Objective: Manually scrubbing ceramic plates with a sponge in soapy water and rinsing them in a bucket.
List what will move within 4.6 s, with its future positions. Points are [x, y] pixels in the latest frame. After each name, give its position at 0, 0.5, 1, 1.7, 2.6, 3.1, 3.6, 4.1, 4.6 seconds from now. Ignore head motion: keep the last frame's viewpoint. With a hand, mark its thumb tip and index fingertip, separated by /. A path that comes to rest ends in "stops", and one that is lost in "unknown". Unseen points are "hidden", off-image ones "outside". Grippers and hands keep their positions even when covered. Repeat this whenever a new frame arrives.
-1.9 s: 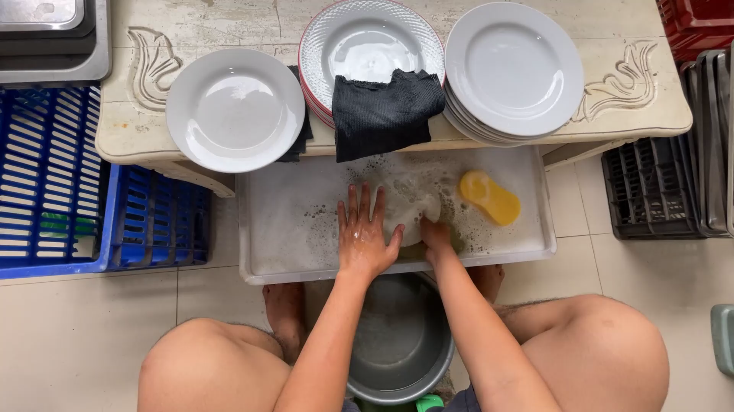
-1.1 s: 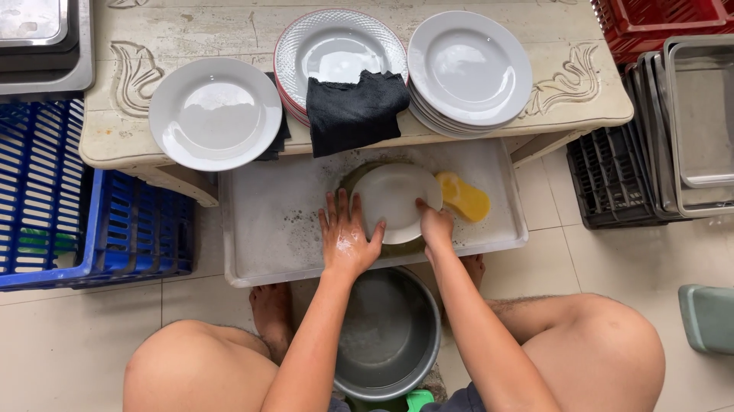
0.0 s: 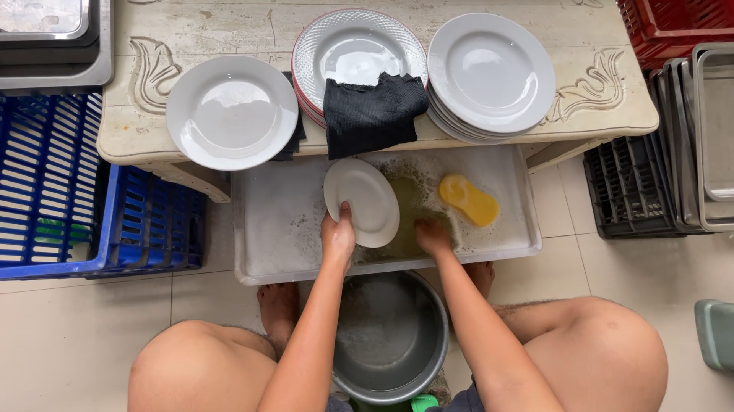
white ceramic plate: [361, 203] [370, 203] [388, 205] [374, 196] [405, 206] [399, 216] [408, 212] [398, 204] [361, 207]
left hand: [344, 202]/[337, 203] [341, 204]/[350, 208] [352, 204]/[364, 209] [340, 201]/[349, 201] [384, 235]/[364, 204] [384, 235]/[361, 205] [389, 229]/[364, 206] [358, 197]/[355, 206] [329, 207]/[331, 200]
right hand: [420, 221]/[418, 226] [369, 210]/[360, 207] [369, 206]/[384, 174] [412, 192]/[418, 192] [423, 211]/[434, 209] [416, 216]/[430, 219] [433, 206]/[439, 206] [435, 203]/[449, 201] [417, 228]/[420, 232]

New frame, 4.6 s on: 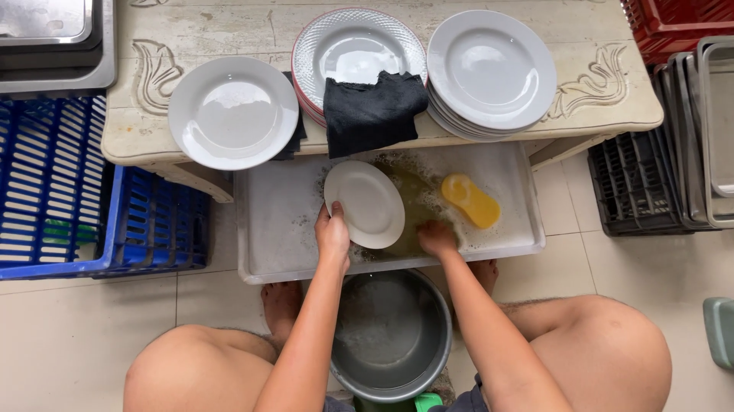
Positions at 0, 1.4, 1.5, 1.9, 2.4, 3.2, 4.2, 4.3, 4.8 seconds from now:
white ceramic plate: [365, 205] [387, 202] [384, 206] [371, 206] [378, 205] [376, 207] [427, 254] [422, 262] [389, 306]
left hand: [333, 205]/[335, 198] [341, 203]/[353, 206] [341, 201]/[354, 204] [348, 202]/[352, 200] [359, 202]/[366, 204] [363, 204]/[371, 206] [367, 246]/[354, 245] [367, 256]/[357, 256] [356, 304]/[347, 296]
right hand: [421, 227]/[424, 231] [428, 194]/[427, 194] [422, 195]/[420, 199] [422, 220]/[417, 229] [389, 198]/[380, 191] [385, 231]/[377, 198] [451, 258]/[454, 252] [447, 262]/[455, 259] [415, 308]/[421, 293]

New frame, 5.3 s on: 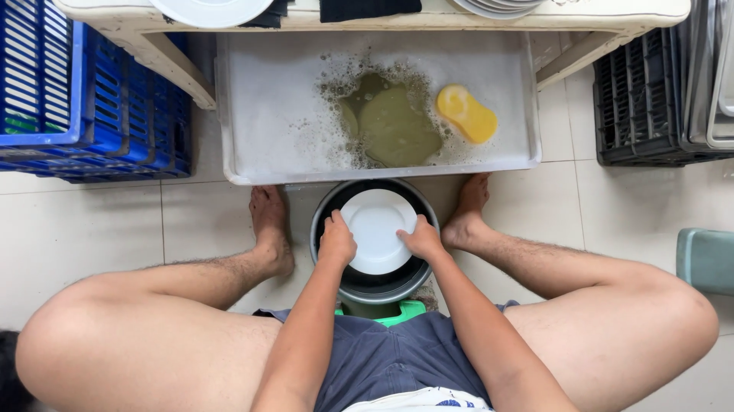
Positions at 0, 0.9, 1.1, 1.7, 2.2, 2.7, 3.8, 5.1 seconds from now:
white ceramic plate: [377, 231] [374, 223] [372, 224] [362, 239] [367, 218] [358, 214] [359, 225] [359, 227]
left hand: [346, 236]/[334, 215] [353, 233]/[334, 226] [348, 232]/[335, 227] [342, 227]/[330, 215] [361, 231]/[356, 231] [356, 221]/[353, 219] [353, 203]/[355, 219] [354, 202]/[356, 214]
right hand: [402, 230]/[417, 222] [359, 230]/[357, 211] [361, 232]/[358, 224] [366, 251]/[352, 234] [368, 228]/[367, 213] [371, 224]/[374, 215] [386, 225]/[382, 215] [395, 233]/[403, 230]

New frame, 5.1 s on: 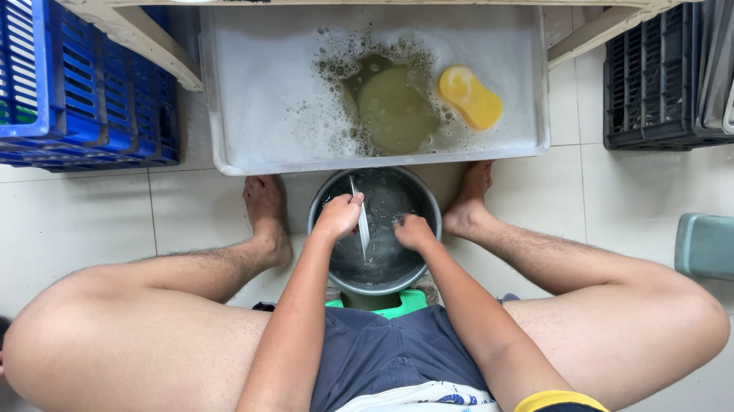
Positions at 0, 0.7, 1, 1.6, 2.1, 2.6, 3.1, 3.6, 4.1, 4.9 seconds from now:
right hand: [397, 225]/[404, 222] [369, 215]/[357, 194] [373, 216]/[369, 209] [373, 214]/[366, 216] [383, 231]/[366, 199] [380, 219]/[372, 225] [389, 223]/[389, 206] [375, 203]/[384, 219] [380, 214]/[379, 217] [380, 205]/[374, 201]

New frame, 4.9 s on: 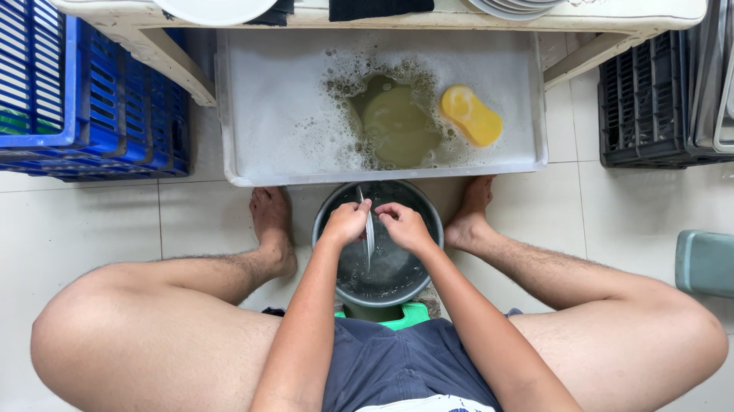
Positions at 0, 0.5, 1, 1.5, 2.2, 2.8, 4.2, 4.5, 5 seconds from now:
white ceramic plate: [368, 229] [370, 229] [373, 223] [374, 212] [370, 231] [369, 231] [393, 176] [420, 86] outside
left hand: [364, 202]/[365, 216] [365, 203]/[365, 216] [370, 208]/[350, 189] [365, 233]/[362, 219] [359, 227]/[357, 219] [358, 226]/[355, 220] [355, 178]/[361, 169] [367, 100]/[365, 84] outside
right hand: [383, 217]/[377, 214] [390, 222]/[382, 228] [378, 245]/[377, 225] [387, 211]/[384, 199] [371, 231]/[363, 236] [395, 237]/[390, 242] [427, 165]/[431, 155] [477, 88]/[480, 75] outside

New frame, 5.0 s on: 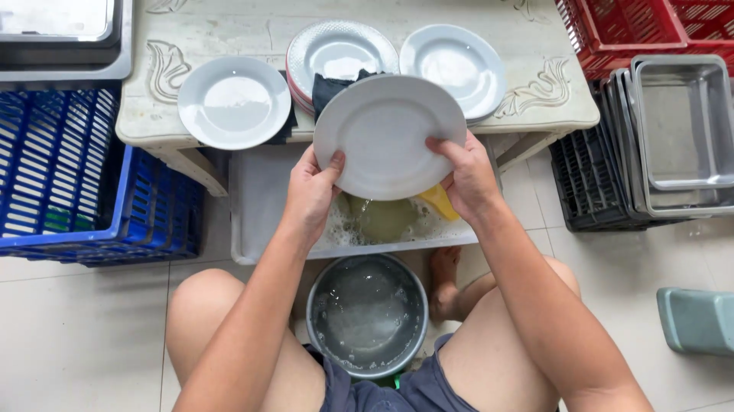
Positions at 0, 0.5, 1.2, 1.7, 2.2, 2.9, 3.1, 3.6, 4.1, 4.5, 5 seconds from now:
white ceramic plate: [390, 137] [380, 138] [373, 147] [373, 156] [357, 173] [332, 200] [327, 197] [338, 197] [352, 196] [378, 198] [362, 179]
black cloth: [336, 88] [336, 88] [336, 88] [336, 88] [336, 88] [336, 88] [355, 94] [407, 148] [359, 180] [370, 178] [396, 165]
left hand: [343, 153]/[341, 141] [345, 141]/[337, 134] [334, 137]/[330, 140] [335, 150]/[333, 147] [331, 169]/[328, 170] [302, 193]/[299, 202] [297, 193]/[296, 204] [293, 177]/[306, 197] [298, 165]/[326, 188] [315, 167]/[342, 188] [297, 146]/[329, 173]
right hand: [430, 138]/[434, 123] [417, 136]/[423, 124] [400, 143]/[410, 130] [414, 165]/[414, 143] [408, 143]/[396, 144] [363, 120]/[356, 127] [370, 108]/[372, 118] [410, 120]/[415, 109] [359, 178]/[350, 162] [337, 192]/[337, 149] [376, 188]/[376, 144]

